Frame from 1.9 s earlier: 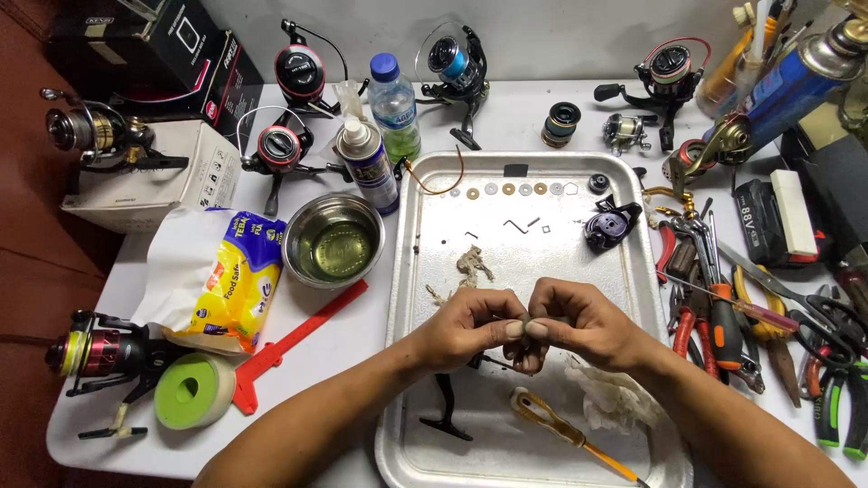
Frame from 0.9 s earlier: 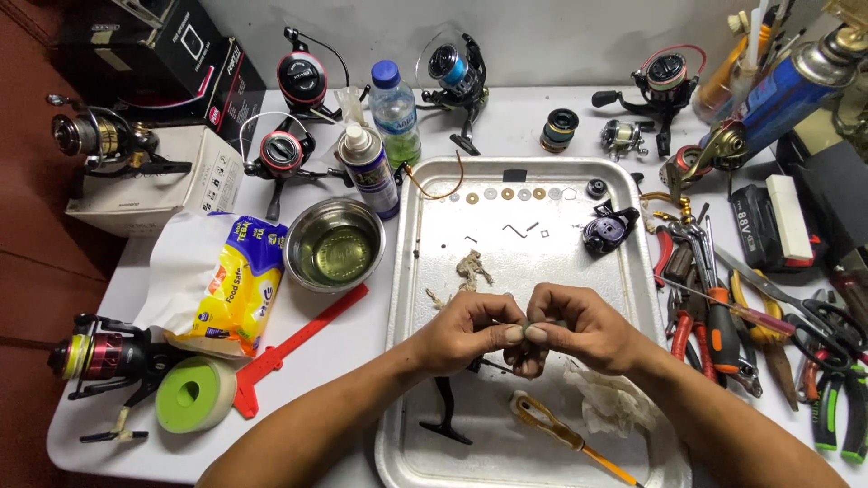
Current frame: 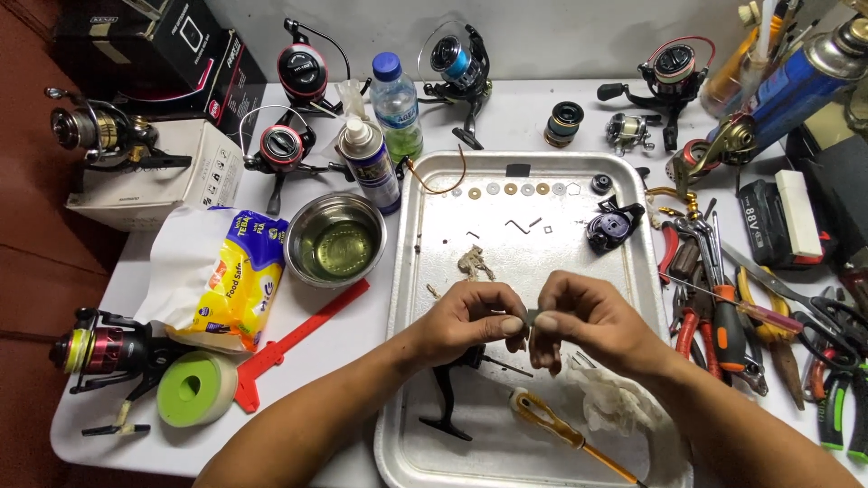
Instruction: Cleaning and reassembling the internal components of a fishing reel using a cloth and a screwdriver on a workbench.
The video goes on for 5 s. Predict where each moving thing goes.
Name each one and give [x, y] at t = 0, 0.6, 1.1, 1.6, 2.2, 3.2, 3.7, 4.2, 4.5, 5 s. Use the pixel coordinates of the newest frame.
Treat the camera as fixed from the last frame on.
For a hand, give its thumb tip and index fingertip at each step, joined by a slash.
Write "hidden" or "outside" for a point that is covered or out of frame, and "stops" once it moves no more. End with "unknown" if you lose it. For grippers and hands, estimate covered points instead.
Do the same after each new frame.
right hand: [540, 320]/[542, 319] [524, 326]/[531, 330] [523, 321]/[530, 328] [524, 321]/[531, 329] [529, 316]/[535, 326] [528, 326]/[535, 335] [525, 326]/[535, 338] [525, 325]/[535, 338] [524, 333]/[534, 342] [525, 332]/[535, 342]

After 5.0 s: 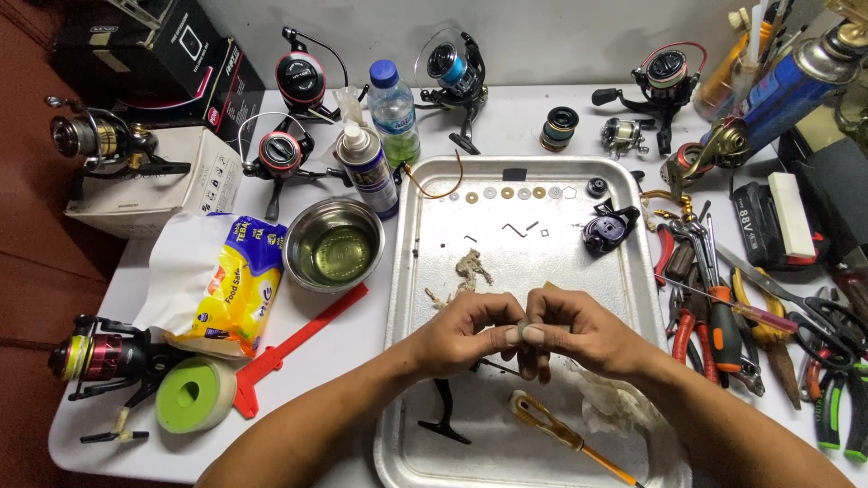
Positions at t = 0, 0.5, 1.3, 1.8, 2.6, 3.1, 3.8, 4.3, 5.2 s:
right hand: [522, 335]/[532, 344] [524, 329]/[530, 341] [528, 334]/[535, 348] [526, 338]/[534, 347] [527, 330]/[534, 344] [527, 346]/[538, 357] [524, 334]/[534, 353] [529, 332]/[536, 351] [538, 321]/[542, 342]

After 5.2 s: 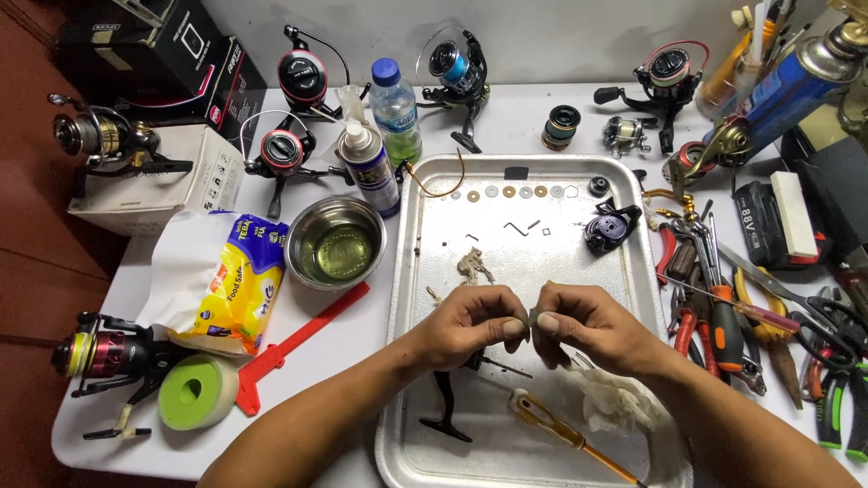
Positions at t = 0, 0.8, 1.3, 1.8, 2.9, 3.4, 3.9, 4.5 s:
small grey-green sandpaper piece: [534, 319] [531, 330] [523, 337] [523, 332] [528, 335] [536, 328] [525, 333] [525, 329]
right hand: [539, 319]/[543, 340] [533, 322]/[537, 349] [525, 340]/[542, 362] [523, 331]/[538, 358] [524, 338]/[543, 362] [539, 327]/[544, 355] [524, 339]/[543, 370] [524, 335]/[538, 361]

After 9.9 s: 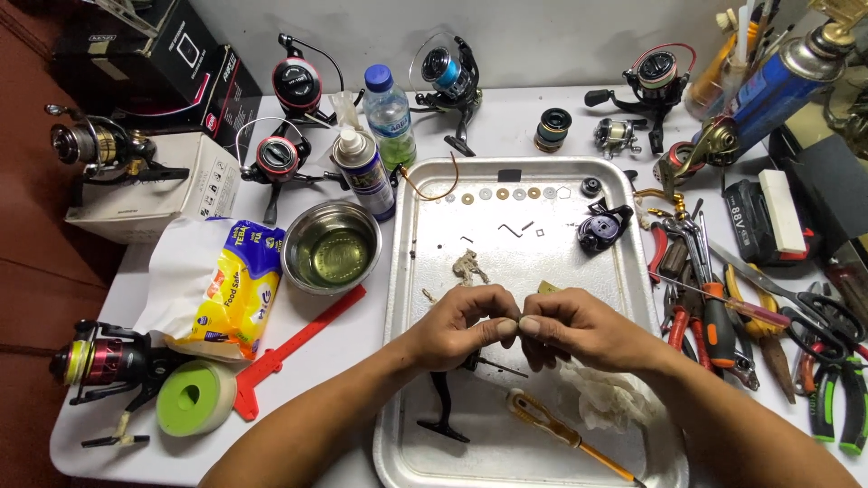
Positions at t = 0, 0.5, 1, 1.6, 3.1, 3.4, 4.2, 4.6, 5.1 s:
left hand: [517, 324]/[522, 329] [519, 330]/[525, 334] [521, 333]/[525, 339] [520, 336]/[524, 345] [518, 336]/[522, 344] [517, 341]/[520, 349] [524, 341]/[527, 350] [516, 332]/[521, 341] [517, 329]/[520, 341]
right hand: [522, 320]/[527, 351] [521, 326]/[529, 354] [519, 335]/[529, 362] [521, 338]/[526, 367] [522, 345]/[531, 376] [519, 345]/[534, 378] [518, 345]/[531, 379] [518, 335]/[534, 371] [526, 325]/[528, 364]

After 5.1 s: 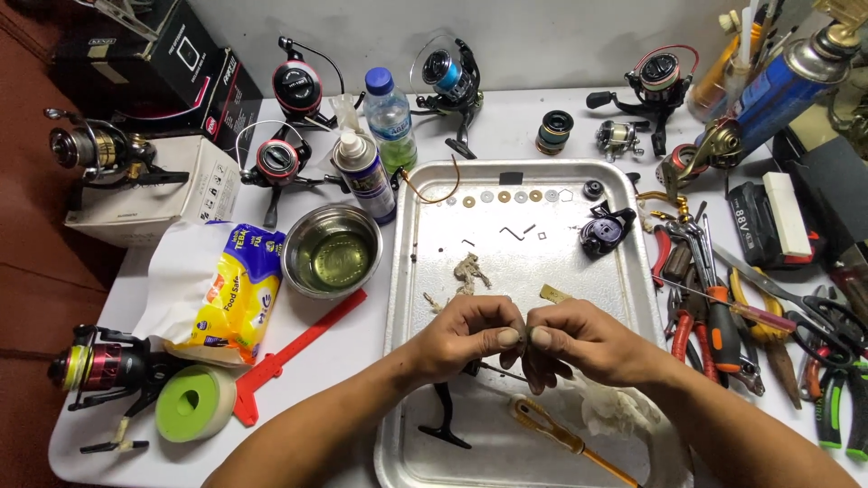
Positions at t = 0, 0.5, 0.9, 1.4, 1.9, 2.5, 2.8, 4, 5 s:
small grey-green sandpaper piece: [529, 333] [521, 332] [530, 330] [524, 332] [523, 331] [525, 333] [530, 327] [522, 362] [528, 375]
tiny metal reel part: hidden hidden [522, 334] hidden hidden hidden [519, 325] [530, 350] [534, 359]
left hand: [519, 334]/[522, 346] [522, 334]/[525, 346] [518, 330]/[521, 342] [524, 333]/[526, 343] [525, 330]/[527, 343] [521, 330]/[524, 343] [513, 319]/[517, 332] [524, 349]/[525, 355] [532, 359]/[525, 362]
right hand: [528, 330]/[530, 369] [518, 333]/[526, 367] [532, 329]/[532, 364] [525, 335]/[523, 359] [523, 327]/[520, 348] [529, 331]/[531, 349] [537, 323]/[535, 354] [522, 375]/[566, 363] [532, 382]/[558, 361]

